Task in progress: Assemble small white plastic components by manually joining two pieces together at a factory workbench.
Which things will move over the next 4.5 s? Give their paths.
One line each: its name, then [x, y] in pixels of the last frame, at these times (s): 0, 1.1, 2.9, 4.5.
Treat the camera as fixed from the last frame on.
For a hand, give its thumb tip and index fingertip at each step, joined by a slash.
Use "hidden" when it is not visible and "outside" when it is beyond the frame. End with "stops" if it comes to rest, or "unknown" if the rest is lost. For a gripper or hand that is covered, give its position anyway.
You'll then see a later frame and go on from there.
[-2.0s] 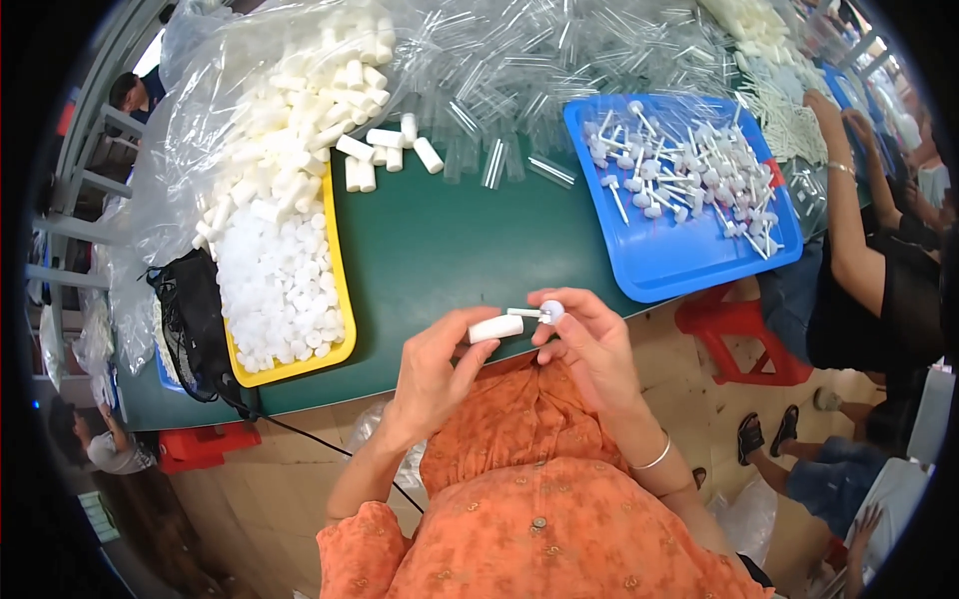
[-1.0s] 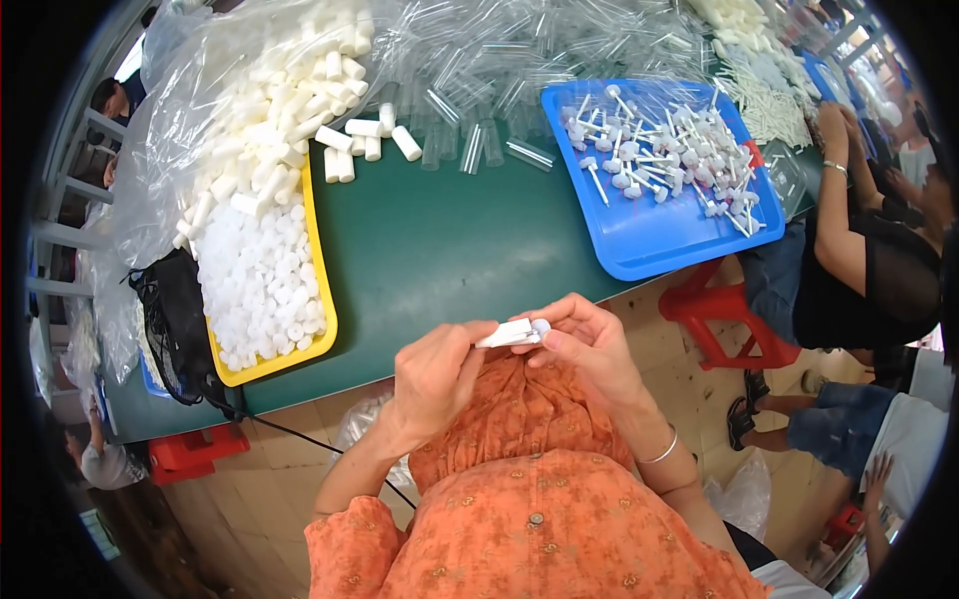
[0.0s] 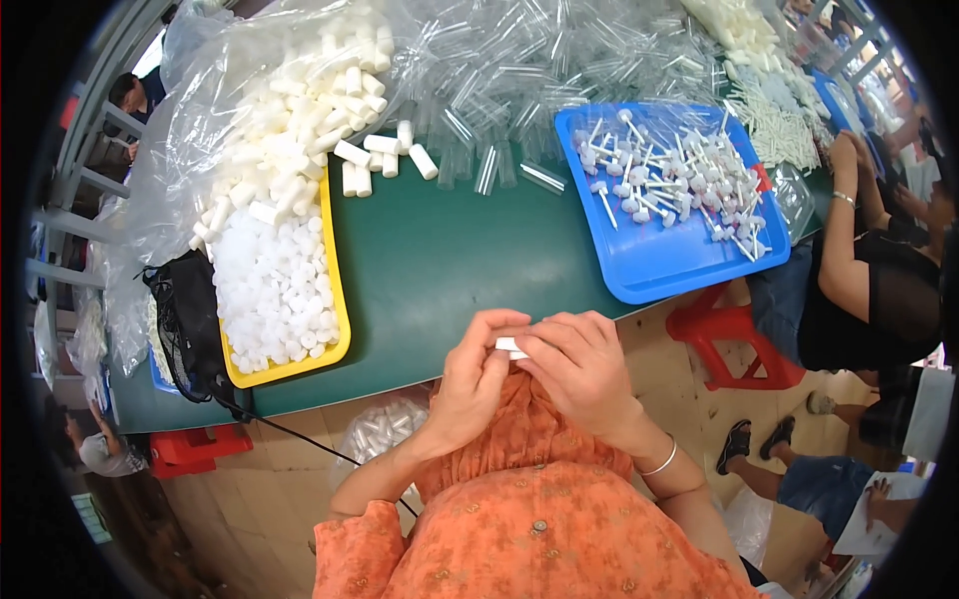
white cylinder: [508, 344] [538, 350] [487, 369] [538, 375]
white stem with round cap: [518, 355] [563, 351] [502, 363] [532, 355]
clear plastic tube: [487, 169] [501, 354] [482, 372] [538, 378]
left hand: [500, 344]/[517, 317] [501, 364]/[518, 340] [499, 375]/[493, 362] [521, 354]/[544, 356]
right hand: [533, 360]/[529, 339] [544, 353]/[537, 339] [514, 366]/[502, 361] [546, 359]/[531, 375]

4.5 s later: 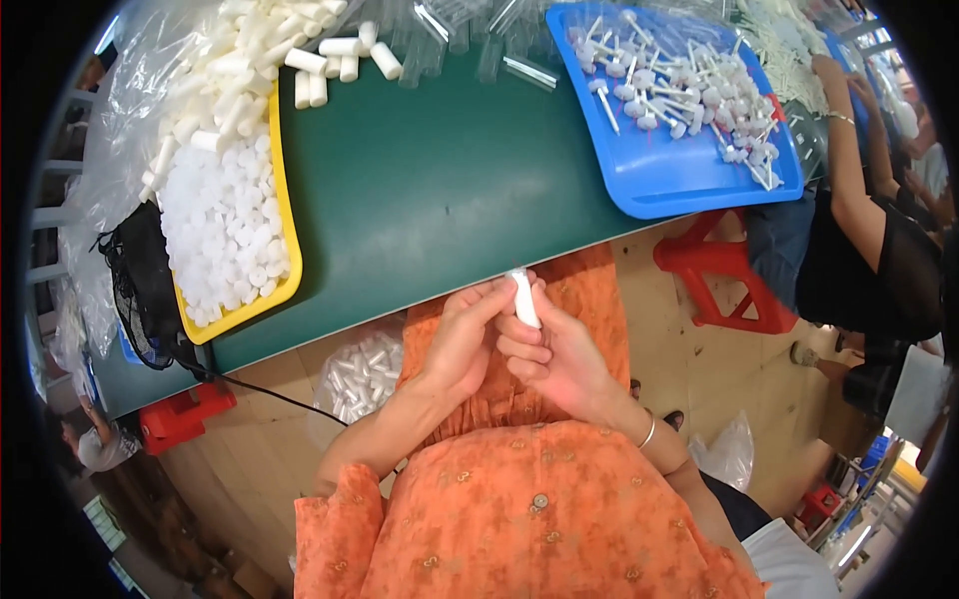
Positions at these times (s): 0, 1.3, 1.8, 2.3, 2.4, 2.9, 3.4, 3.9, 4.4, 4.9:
white cylinder: [526, 302] [431, 370] hidden hidden hidden hidden hidden hidden hidden hidden
white stem with round cap: [518, 279] [431, 347] hidden hidden hidden hidden hidden hidden hidden hidden
clear plastic tube: [526, 305] [431, 370] hidden hidden hidden hidden hidden hidden hidden hidden
white cylinder: [340, 46] [340, 46] [340, 46] [340, 46] [340, 46] [340, 46] [390, 122] [464, 238] [491, 286] [495, 283]
white stem with round cap: hidden hidden hidden hidden hidden hidden [601, 209] [538, 245] [517, 272] [521, 286]
left hand: [505, 277]/[532, 280] [422, 348]/[434, 342] [325, 353]/[345, 358] [363, 337]/[374, 348] [363, 342]/[369, 351] [387, 370]/[390, 356] [302, 70]/[312, 59] [462, 257]/[464, 231] [485, 297]/[491, 279] [489, 302]/[489, 277]
right hand: [535, 284]/[518, 302] [475, 390]/[445, 322] [572, 308]/[561, 277] [591, 276]/[574, 252] [596, 258]/[582, 236] [637, 113]/[636, 94] [619, 188]/[623, 164] [550, 252]/[540, 222] [540, 267]/[522, 255] [531, 293]/[531, 269]

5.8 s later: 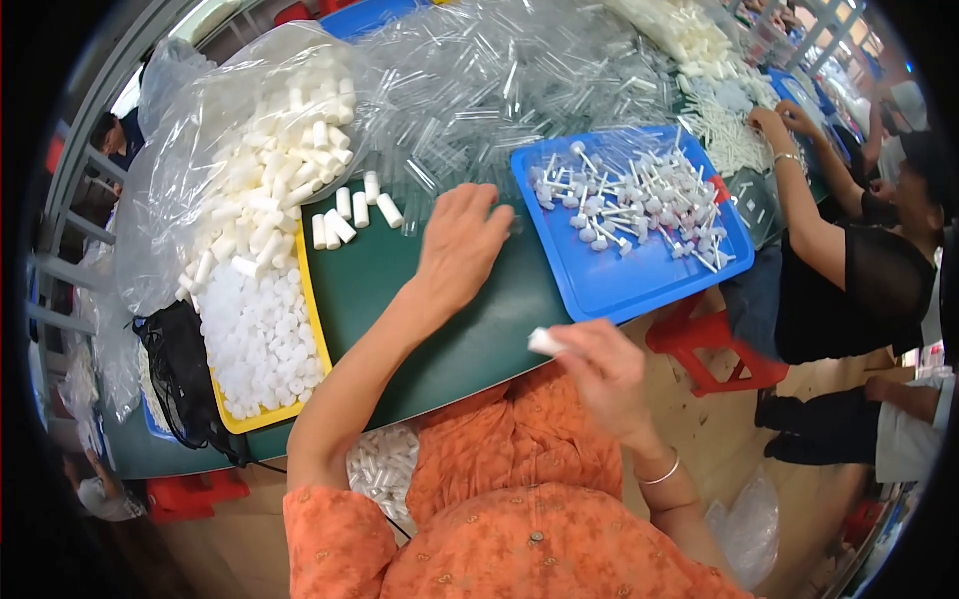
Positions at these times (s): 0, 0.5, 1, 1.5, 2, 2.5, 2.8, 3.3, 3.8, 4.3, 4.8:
white cylinder: [545, 343] [526, 375] [505, 397] [500, 418] [507, 417] [529, 401] [532, 400] [522, 403] [511, 430] [522, 445] hidden
white stem with round cap: [531, 380] [544, 374] [531, 391] [510, 415] [507, 394] [525, 382] [524, 382] [519, 383] [506, 406] [522, 422] hidden
clear plastic tube: [499, 315] [496, 380] [502, 399] [497, 419] [507, 418] [528, 402] [531, 400] [521, 405] [510, 432] [521, 446] hidden
left hand: [497, 231]/[504, 222] [499, 392]/[511, 362] [494, 408]/[497, 396] [494, 416]/[498, 416] [505, 403]/[512, 400] [507, 385]/[530, 386] [508, 386]/[525, 390] [508, 387]/[523, 384] [498, 417]/[515, 408] [515, 430]/[525, 426] [385, 486]/[377, 485]
right hand: [562, 354]/[555, 335] [545, 380]/[531, 363] [522, 403]/[519, 379] [518, 417]/[511, 406] [537, 412]/[534, 396] [538, 386]/[523, 405] [537, 383]/[522, 406] [532, 385]/[521, 415] [520, 449]/[513, 397] [518, 462]/[520, 414] [640, 256]/[643, 238]

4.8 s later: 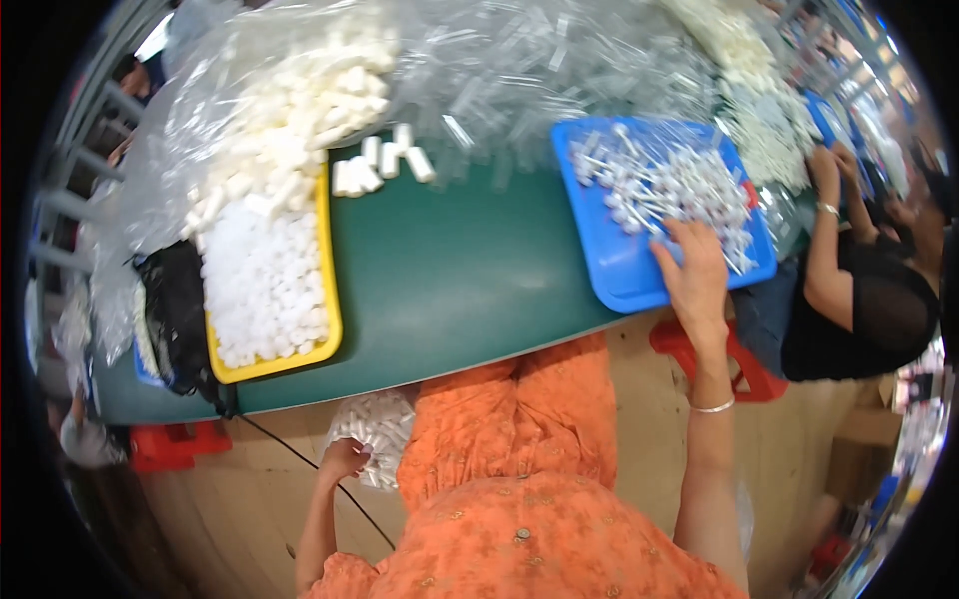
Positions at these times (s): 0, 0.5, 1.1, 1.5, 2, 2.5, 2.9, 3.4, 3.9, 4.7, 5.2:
white cylinder: [390, 160] [390, 160] [483, 201] [500, 211] [501, 361] [492, 365] [484, 366] [493, 325] [523, 349] [502, 384] [513, 406]
white stem with round cap: hidden [671, 249] [573, 303] [580, 321] [521, 345] [504, 375] [502, 378] [527, 365] [553, 352] [515, 382] [517, 388]
clear plastic tube: hidden hidden hidden hidden hidden hidden hidden hidden [494, 352] [499, 384] [511, 407]
white cylinder: [364, 174] [369, 181] [386, 183] stops
left hand: [374, 454]/[366, 452] [352, 175]/[349, 168] [440, 240]/[473, 207] [486, 222]/[495, 207] [494, 372]/[499, 349] [489, 383]/[492, 350] [480, 360]/[487, 340] [441, 167]/[428, 164] [490, 364]/[508, 339] [492, 378]/[501, 377] [509, 396]/[518, 398]
right hand: [666, 246]/[671, 229] [670, 267]/[678, 253] [585, 323]/[590, 293] [595, 336]/[593, 309] [545, 345]/[524, 331] [525, 382]/[523, 354] [510, 375]/[508, 358] [510, 337]/[512, 328] [534, 360]/[526, 341] [522, 388]/[513, 372] [536, 394]/[533, 379]

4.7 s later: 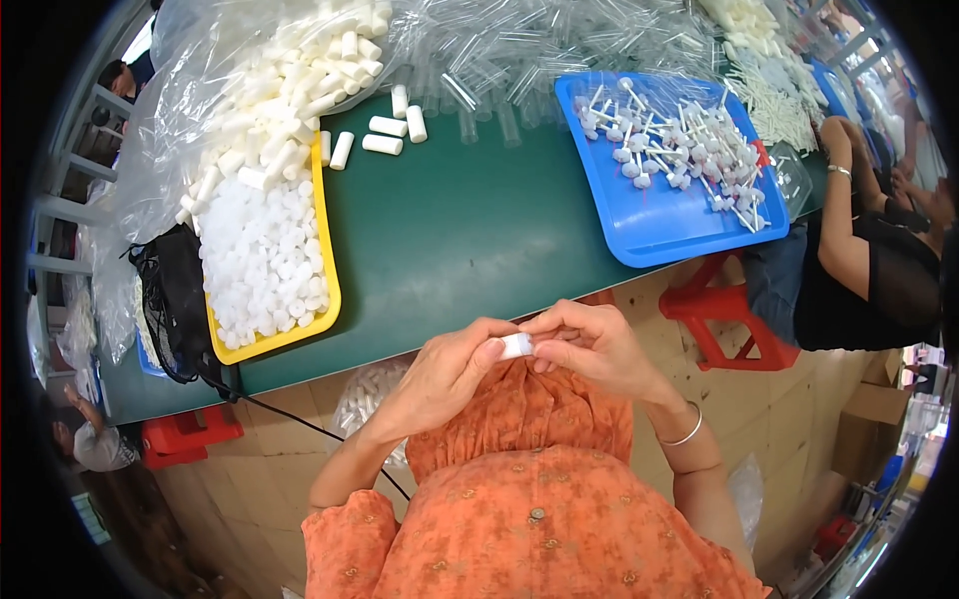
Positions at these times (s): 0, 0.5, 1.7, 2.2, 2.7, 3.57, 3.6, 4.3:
white cylinder: [512, 346] [522, 372] [539, 346] [521, 373] [537, 383] hidden hidden hidden
white stem with round cap: [526, 344] [528, 352] [540, 321] [516, 345] [537, 354] hidden hidden hidden
clear plastic tube: [509, 347] [522, 373] [539, 347] [521, 375] [537, 385] hidden hidden hidden
white cylinder: [382, 144] [382, 144] [382, 144] [382, 144] [382, 144] [382, 144] [382, 144] [513, 286]
left hand: [501, 341]/[511, 340] [520, 361]/[529, 363] [521, 320]/[544, 327] [506, 346]/[524, 349] [531, 366]/[544, 370] [375, 290]/[377, 283] [368, 253]/[373, 244] [503, 309]/[493, 285]
right hand: [534, 351]/[524, 334] [547, 358]/[544, 343] [550, 327]/[532, 353] [524, 397]/[523, 333] [533, 402]/[541, 342] [640, 183]/[654, 174] [644, 186]/[657, 177] [658, 250]/[643, 230]

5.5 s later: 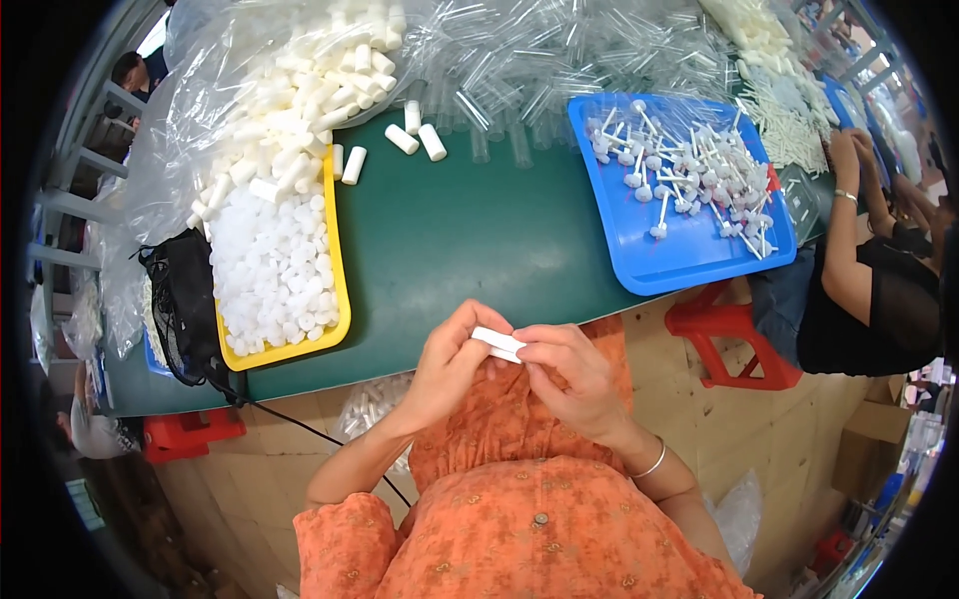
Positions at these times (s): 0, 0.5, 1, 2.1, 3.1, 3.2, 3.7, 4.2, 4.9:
white cylinder: [499, 340] [507, 315] [535, 315] [513, 383] [539, 366] [539, 365] [534, 375] [526, 402] hidden
white stem with round cap: [506, 355] [535, 338] [565, 320] [520, 379] [541, 344] [538, 342] [532, 349] [523, 373] hidden
clear plastic tube: hidden hidden [502, 316] [508, 381] [538, 368] [538, 366] [534, 375] [527, 402] hidden
left hand: [488, 338]/[503, 328] [478, 148]/[456, 149] [499, 338]/[500, 312] [508, 380]/[508, 375] [529, 344]/[553, 347] [526, 342]/[550, 342] [520, 350]/[539, 351] [516, 374]/[534, 376] [392, 429]/[387, 415]
right hand: [528, 362]/[526, 350] [525, 321]/[519, 304] [549, 324]/[537, 301] [529, 383]/[522, 375] [550, 354]/[533, 378] [553, 350]/[534, 376] [549, 359]/[536, 376] [530, 419]/[532, 367] [668, 252]/[686, 246]

